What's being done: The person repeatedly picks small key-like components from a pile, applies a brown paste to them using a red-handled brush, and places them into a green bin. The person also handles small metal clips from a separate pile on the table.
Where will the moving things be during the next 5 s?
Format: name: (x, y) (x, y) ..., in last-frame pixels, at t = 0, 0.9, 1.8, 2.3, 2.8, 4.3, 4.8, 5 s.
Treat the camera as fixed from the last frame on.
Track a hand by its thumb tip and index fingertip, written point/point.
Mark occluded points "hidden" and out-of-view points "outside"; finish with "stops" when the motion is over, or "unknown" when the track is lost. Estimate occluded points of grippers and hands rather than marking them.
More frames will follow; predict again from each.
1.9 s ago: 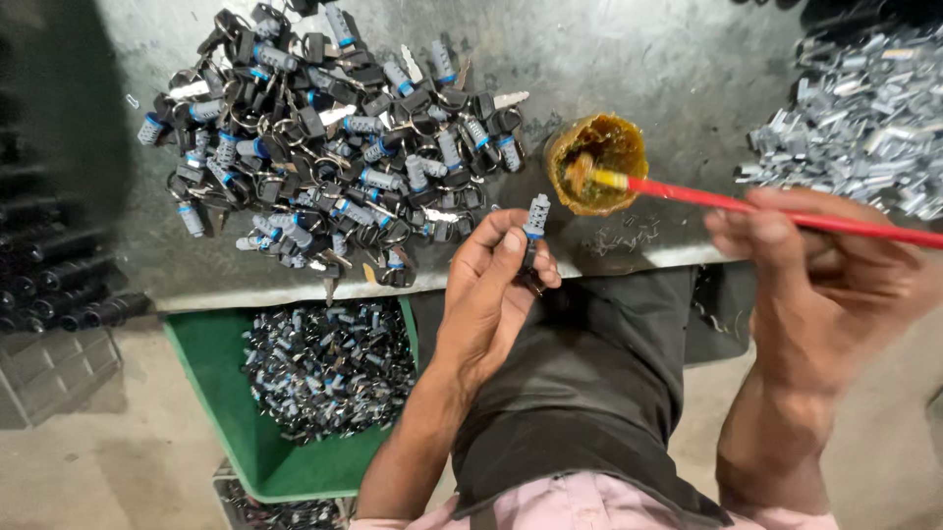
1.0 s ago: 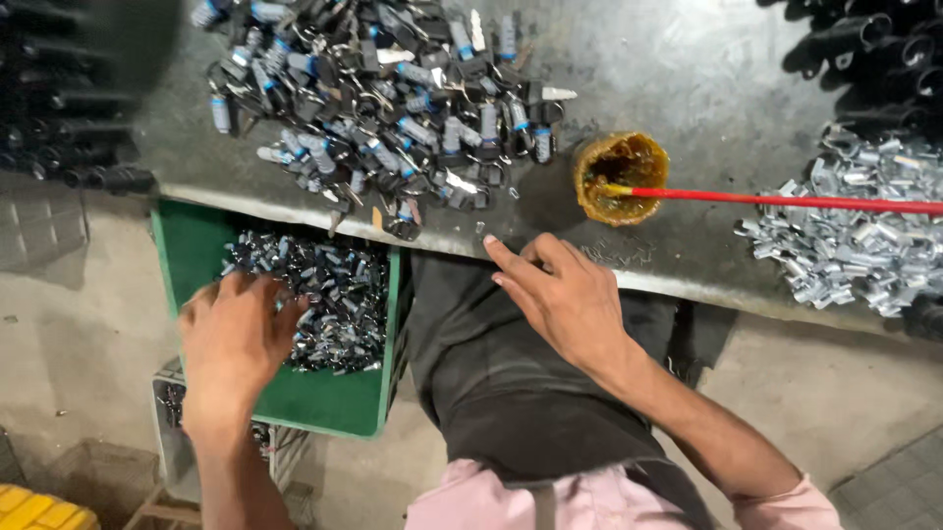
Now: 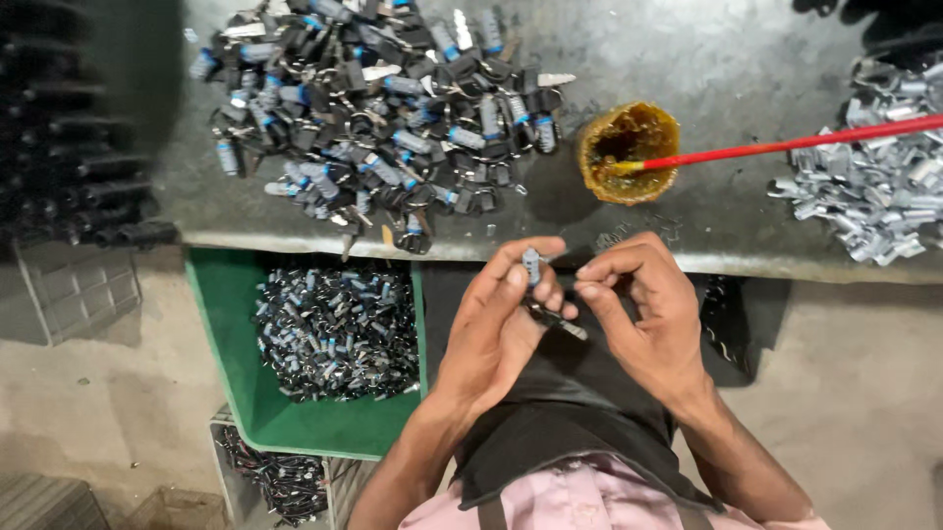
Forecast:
red-handled brush: (778, 146) (778, 146) (778, 146) (778, 146) (778, 146) (850, 185) (841, 208) (850, 180)
grey and blue lock cylinder with key: (532, 272) (574, 63) (591, 100) hidden hidden hidden hidden hidden
grey and blue lock cylinder with key: hidden outside outside outside outside (594, 252) (620, 196) (607, 216)
left hand: (523, 275)/(546, 264) (549, 110)/(546, 52) (558, 135)/(565, 89) outside outside (573, 267)/(575, 250) (586, 213)/(604, 204) (564, 243)/(591, 216)
right hand: (588, 288)/(595, 277) (571, 318)/(581, 308) (582, 325)/(592, 316) (585, 311)/(598, 305) (576, 324)/(584, 320) (818, 142)/(830, 132) (884, 207)/(872, 210) (826, 164)/(826, 144)

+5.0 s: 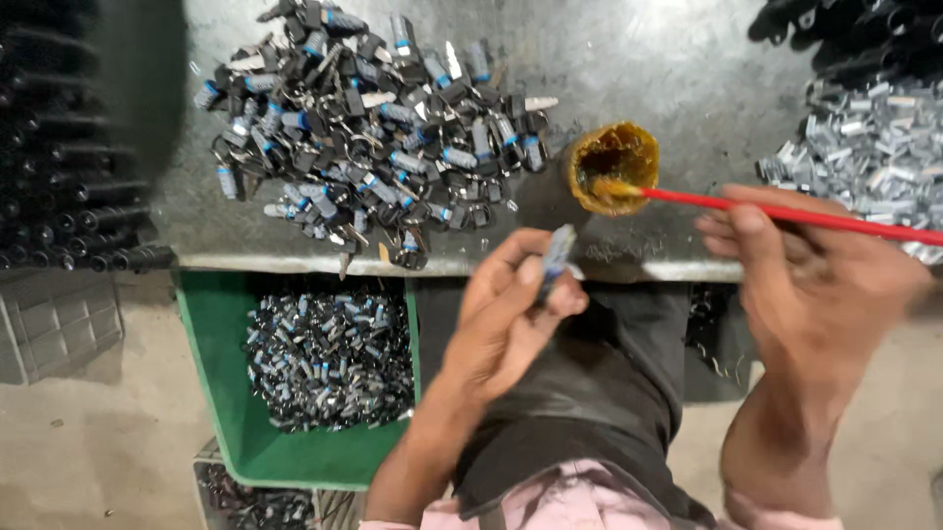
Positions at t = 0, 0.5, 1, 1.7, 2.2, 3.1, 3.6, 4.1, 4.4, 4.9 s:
red-handled brush: (774, 212) (760, 138) (760, 138) (760, 138) (760, 138) (760, 217) (747, 196) stops
grey and blue lock cylinder with key: hidden hidden (444, 219) (543, 297) (536, 301) (538, 263) hidden hidden hidden hidden
grey and blue lock cylinder with key: (441, 213) (441, 213) (441, 213) (441, 213) (441, 213) (441, 213) (441, 213) (466, 221) (455, 294) (511, 307)
left hand: (523, 278)/(549, 250) (426, 289)/(417, 276) (462, 222)/(443, 206) (526, 313)/(547, 288) (527, 322)/(536, 297) (512, 275)/(536, 258) (410, 315)/(407, 299) (447, 227)/(440, 221) (442, 287)/(466, 277) (551, 307)/(550, 302)
right hand: (747, 201)/(747, 183) (552, 291)/(550, 251) (567, 303)/(566, 289) (562, 310)/(569, 303) (716, 178)/(768, 119) (785, 214)/(790, 204) (622, 299)/(618, 272) (575, 282)/(564, 247) (577, 272)/(560, 250) (569, 307)/(575, 297)

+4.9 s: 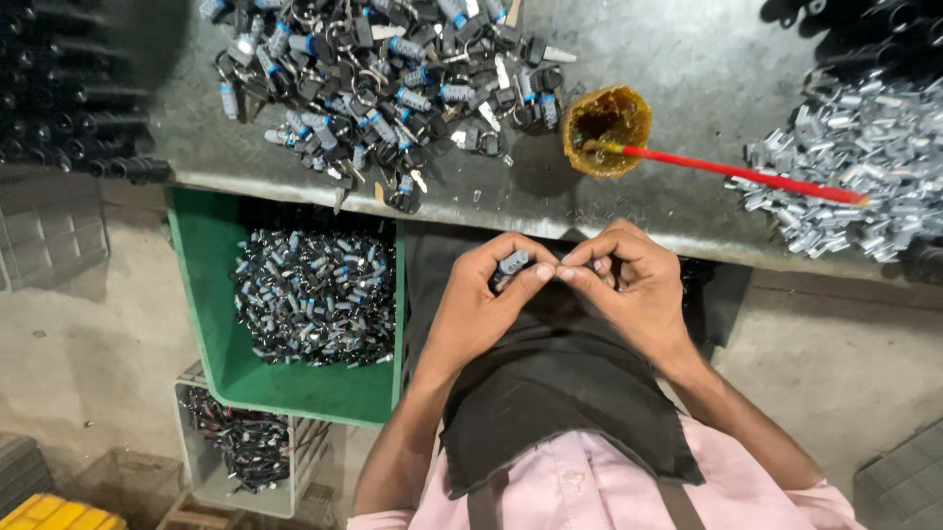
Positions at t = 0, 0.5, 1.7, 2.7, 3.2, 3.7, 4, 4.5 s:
red-handled brush: (729, 171) (729, 171) (729, 171) (795, 203) (769, 164) stops
grey and blue lock cylinder with key: (511, 265) (528, 205) (576, 272) (566, 185) hidden hidden hidden hidden
bunch of black-headed keys: (476, 141) (476, 141) (476, 141) (476, 141) (476, 141) (476, 141) (523, 229) (539, 259)
left hand: (549, 271)/(547, 267) (533, 206)/(524, 202) (564, 284)/(558, 274) (562, 204)/(546, 190) (464, 225)/(457, 194) (489, 207)/(473, 185) (518, 237)/(513, 224) (469, 148)/(462, 136)
right hand: (565, 275)/(572, 265) (562, 245)/(568, 234) (577, 287)/(606, 259) (776, 189)/(775, 176) (545, 298)/(527, 260) (553, 259)/(521, 233) (581, 242)/(532, 228) (559, 265)/(532, 250)

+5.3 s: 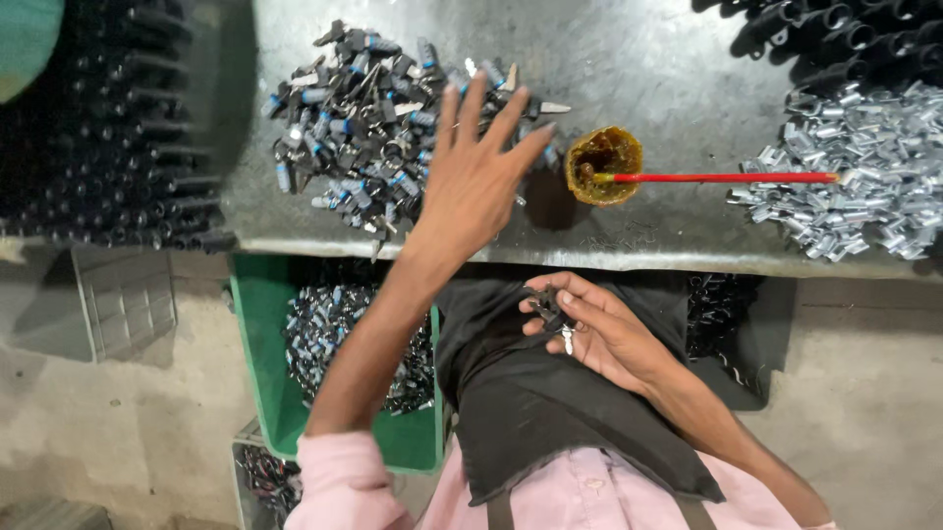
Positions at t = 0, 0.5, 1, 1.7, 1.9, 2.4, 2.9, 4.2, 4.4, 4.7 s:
bunch of black-headed keys: (553, 312) (643, 325) hidden hidden hidden hidden hidden hidden hidden hidden
grey and blue lock cylinder with key: hidden hidden hidden (489, 267) (512, 283) (539, 282) (556, 237) (484, 218) (470, 215) (574, 331)
left hand: (511, 165)/(542, 134) (497, 78)/(479, 60) (510, 76)/(482, 71) (493, 277)/(499, 263) (522, 284)/(523, 284) (569, 292)/(568, 296) (563, 243)/(550, 234) unknown
right hand: (566, 296)/(535, 287) (669, 292)/(635, 291) unknown

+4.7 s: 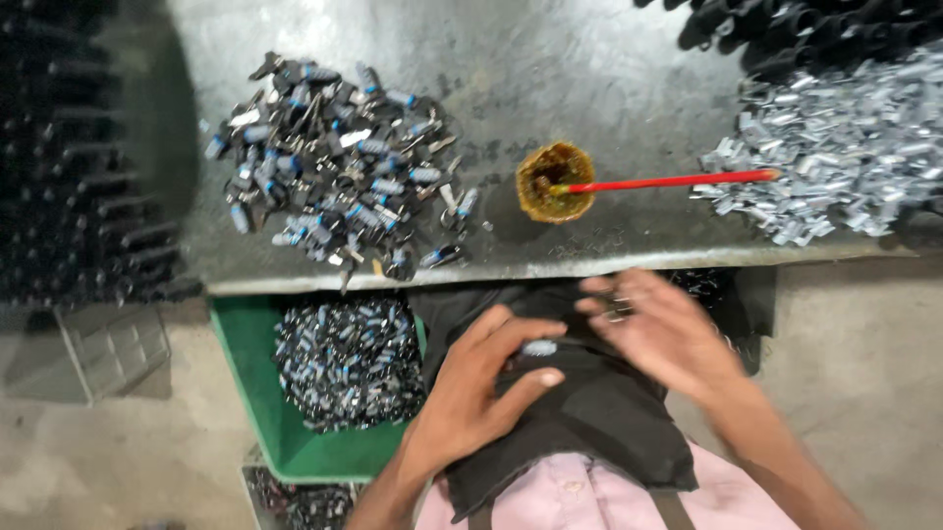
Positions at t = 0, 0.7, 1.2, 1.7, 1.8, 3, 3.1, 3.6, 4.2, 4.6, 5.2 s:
grey and blue lock cylinder with key: (538, 349) (537, 326) (562, 305) (552, 325) (548, 327) (424, 399) hidden hidden hidden hidden hidden
grey and blue lock cylinder with key: (439, 256) (439, 256) (439, 256) (439, 256) (439, 256) (439, 256) (439, 256) (421, 271) (501, 299) (517, 308) (527, 337)
left hand: (547, 374)/(549, 329) (539, 338)/(546, 311) (550, 317)/(565, 297) (534, 327)/(557, 309) (528, 333)/(545, 312) (413, 391)/(413, 374) (361, 374)/(355, 360) (421, 278)/(408, 267) (493, 311)/(505, 289) (503, 318)/(519, 299) (510, 335)/(533, 318)
right hand: (642, 284)/(626, 279) (763, 252)/(786, 246) (578, 320)/(588, 310) (570, 328)/(592, 290) (589, 298)/(617, 236) (592, 283)/(590, 258) (556, 299)/(551, 268) (531, 293)/(523, 251) (519, 309)/(528, 296) (531, 315)/(541, 303) (550, 318)/(583, 267)

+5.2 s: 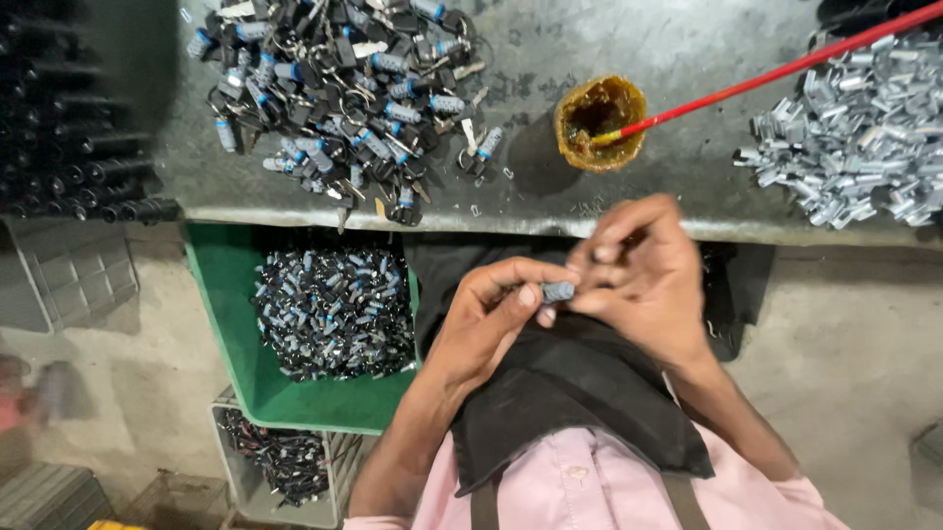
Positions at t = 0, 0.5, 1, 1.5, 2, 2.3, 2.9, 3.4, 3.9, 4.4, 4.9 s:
red-handled brush: (769, 77) (798, 134) (790, 191) (766, 77) (766, 77) (766, 77) (766, 77) (766, 77) (778, 139) (780, 153) (755, 58)
grey and blue lock cylinder with key: (554, 293) (540, 227) (559, 211) hidden hidden hidden hidden hidden hidden hidden hidden
grey and blue lock cylinder with key: (488, 144) (488, 144) (488, 144) (488, 144) (426, 237) (523, 278) (545, 260) (541, 274) (564, 202) (547, 234) hidden
left hand: (537, 290)/(561, 273) (527, 244)/(533, 225) (531, 217)/(555, 200) (445, 258)/(431, 241) (444, 239)/(437, 227) (516, 263)/(546, 257) (532, 270)/(547, 254) (523, 283)/(540, 260) (544, 223)/(553, 205) (530, 257)/(544, 238) (435, 208)/(418, 192)
right hand: (586, 273)/(632, 219) (740, 136)/(749, 126) (757, 175)/(757, 162) (535, 255)/(525, 211) (549, 265)/(550, 252) (570, 266)/(580, 257) (563, 274)/(569, 266) (637, 224)/(677, 158) (776, 136)/(777, 123) (798, 156)/(787, 151) (610, 225)/(608, 200)

